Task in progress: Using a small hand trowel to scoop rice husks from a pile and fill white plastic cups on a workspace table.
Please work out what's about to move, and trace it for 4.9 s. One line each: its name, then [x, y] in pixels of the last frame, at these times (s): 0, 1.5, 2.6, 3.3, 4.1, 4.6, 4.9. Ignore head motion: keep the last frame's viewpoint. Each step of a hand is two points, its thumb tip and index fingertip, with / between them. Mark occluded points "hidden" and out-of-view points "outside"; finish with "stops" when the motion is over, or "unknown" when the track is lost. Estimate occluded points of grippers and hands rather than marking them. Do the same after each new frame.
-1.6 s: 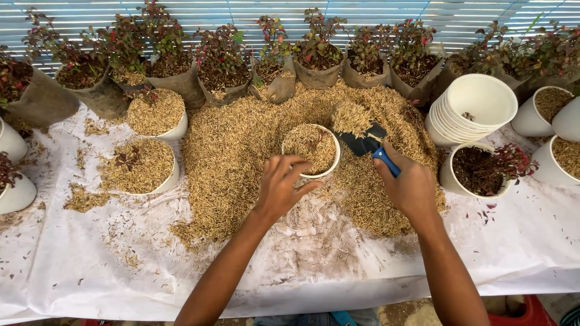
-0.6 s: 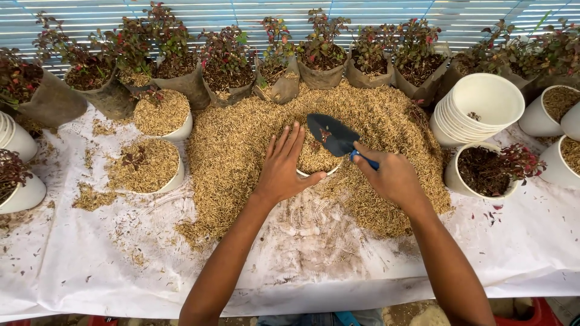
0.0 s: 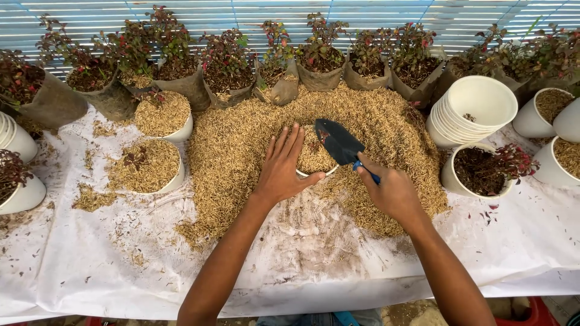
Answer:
black hand trowel with blue handle: [345, 149] [351, 148] [354, 124] [338, 133] [348, 149] [348, 156] [351, 159]
left hand: [328, 174]/[304, 131] [301, 174]/[295, 166] [326, 168]/[300, 126] [310, 154]/[294, 118] [317, 155]/[312, 123] [320, 160]/[312, 129] [319, 161]/[311, 128]
right hand: [364, 176]/[360, 166] [359, 164]/[358, 154] [369, 151]/[369, 136] [363, 146]/[360, 141] [370, 173]/[365, 166] [368, 182]/[364, 172] [372, 185]/[368, 176]

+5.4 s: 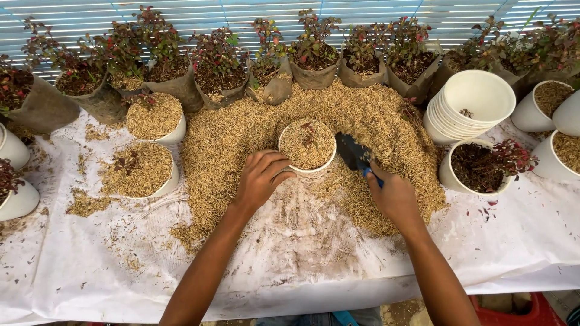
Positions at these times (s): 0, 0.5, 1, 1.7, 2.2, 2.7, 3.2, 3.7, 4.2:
black hand trowel with blue handle: [356, 156] [348, 144] [355, 144] [342, 144] stops
left hand: [293, 175]/[289, 162] [299, 171]/[293, 168] [310, 170]/[301, 156] [316, 154]/[304, 123] [320, 158]/[303, 120] [322, 161]/[302, 117] [322, 162]/[305, 119] [322, 164]/[306, 128] [323, 163]/[305, 122]
right hand: [368, 182]/[367, 170] [354, 162]/[353, 150] [368, 171]/[368, 155] [357, 174]/[354, 161] [360, 170]/[354, 159] [358, 169]/[354, 163] [350, 178]/[346, 163] [357, 179]/[354, 164] [358, 170]/[354, 158]

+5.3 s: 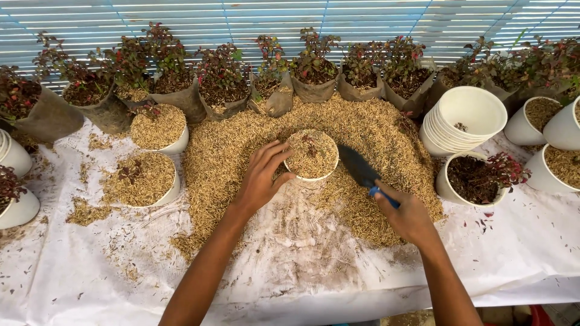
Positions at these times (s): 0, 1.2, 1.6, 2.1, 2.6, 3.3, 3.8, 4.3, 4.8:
black hand trowel with blue handle: [363, 174] [361, 151] [353, 144] [343, 151] [342, 154] [353, 160] [358, 151] [366, 146] [347, 152]
left hand: [296, 175]/[293, 150] [322, 181]/[317, 173] [328, 173]/[298, 131] [329, 177]/[305, 133] [329, 175]/[305, 132] [296, 177]/[295, 168] [310, 180]/[304, 175] [307, 171]/[291, 143] [319, 175]/[294, 138]
right hand: [379, 199]/[373, 185] [372, 180]/[371, 163] [364, 174]/[362, 157] [356, 181]/[353, 166] [355, 189]/[352, 173] [359, 184]/[358, 171] [365, 176]/[365, 162] [377, 175]/[378, 158] [360, 180]/[356, 166]

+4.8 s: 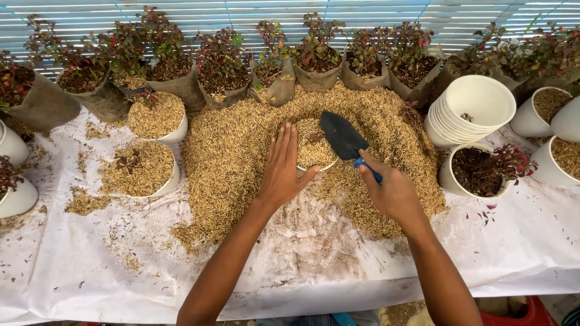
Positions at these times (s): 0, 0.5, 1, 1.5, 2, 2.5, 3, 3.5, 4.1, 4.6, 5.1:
black hand trowel with blue handle: [349, 143] [348, 149] [350, 156] [357, 150] [355, 141] [373, 152] [368, 150] [349, 163] [338, 181] [337, 182] [352, 155]
left hand: [320, 166]/[295, 129] [321, 165]/[294, 130] [318, 165]/[290, 132] [295, 168]/[294, 159] [313, 171]/[305, 168] [315, 168]/[317, 166] [301, 156]/[294, 138] [313, 161]/[298, 133] [296, 158]/[291, 130] [298, 150]/[291, 120] [314, 149]/[307, 121]
right hand: [362, 173]/[358, 157] [364, 180]/[360, 165] [366, 187]/[363, 173] [364, 173]/[364, 162] [365, 162]/[363, 149] [389, 180]/[387, 164] [382, 184]/[381, 168] [366, 196]/[362, 179] [359, 213]/[354, 195] [363, 211]/[357, 199] [374, 184]/[369, 169]

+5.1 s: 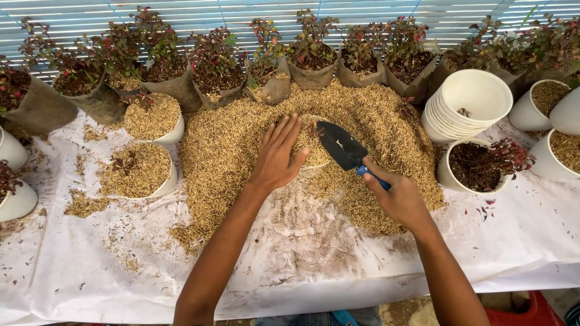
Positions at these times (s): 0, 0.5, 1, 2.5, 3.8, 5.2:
black hand trowel with blue handle: [348, 152] [342, 135] [348, 145] [346, 174] [349, 155] [343, 154]
white plastic cup with rice husks and seedling: [312, 143] [312, 143] [312, 143] [308, 141] [312, 142] [120, 233]
left hand: [309, 147]/[303, 119] [316, 148]/[306, 117] [316, 156]/[300, 122] [297, 156]/[282, 148] [299, 159]/[283, 145] [117, 266]/[92, 267]
right hand: [370, 181]/[365, 166] [368, 158]/[363, 148] [371, 170]/[365, 160] [367, 206]/[361, 188] [354, 183]/[357, 169] [349, 179]/[356, 164]

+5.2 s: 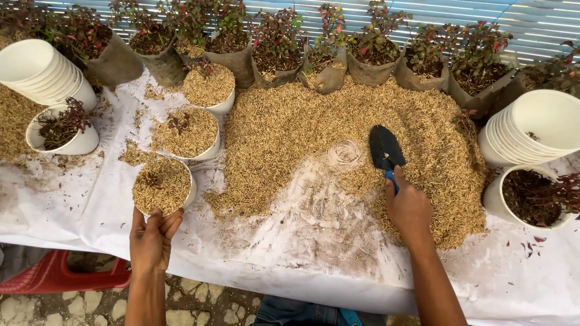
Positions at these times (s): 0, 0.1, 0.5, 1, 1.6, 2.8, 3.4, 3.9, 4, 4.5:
black hand trowel with blue handle: [387, 156] [387, 156] [386, 154] [344, 189] [341, 158] [382, 149] [313, 184] [351, 148] [378, 149] [359, 167]
left hand: [158, 215]/[136, 211] [159, 212]/[149, 197] [165, 221]/[154, 222] [283, 156]/[283, 161] [299, 135]/[307, 137] [269, 127]/[305, 147] [233, 144]/[266, 153] [275, 142]/[281, 153] [291, 145]/[293, 156] [285, 145]/[293, 152]
right hand: [388, 181]/[398, 168] [388, 182]/[398, 169] [389, 182]/[395, 176] [364, 221]/[353, 212] [341, 170]/[337, 160] [374, 154]/[374, 148] [328, 208]/[334, 214] [349, 150]/[356, 177] [371, 149]/[378, 178] [366, 183]/[362, 198]

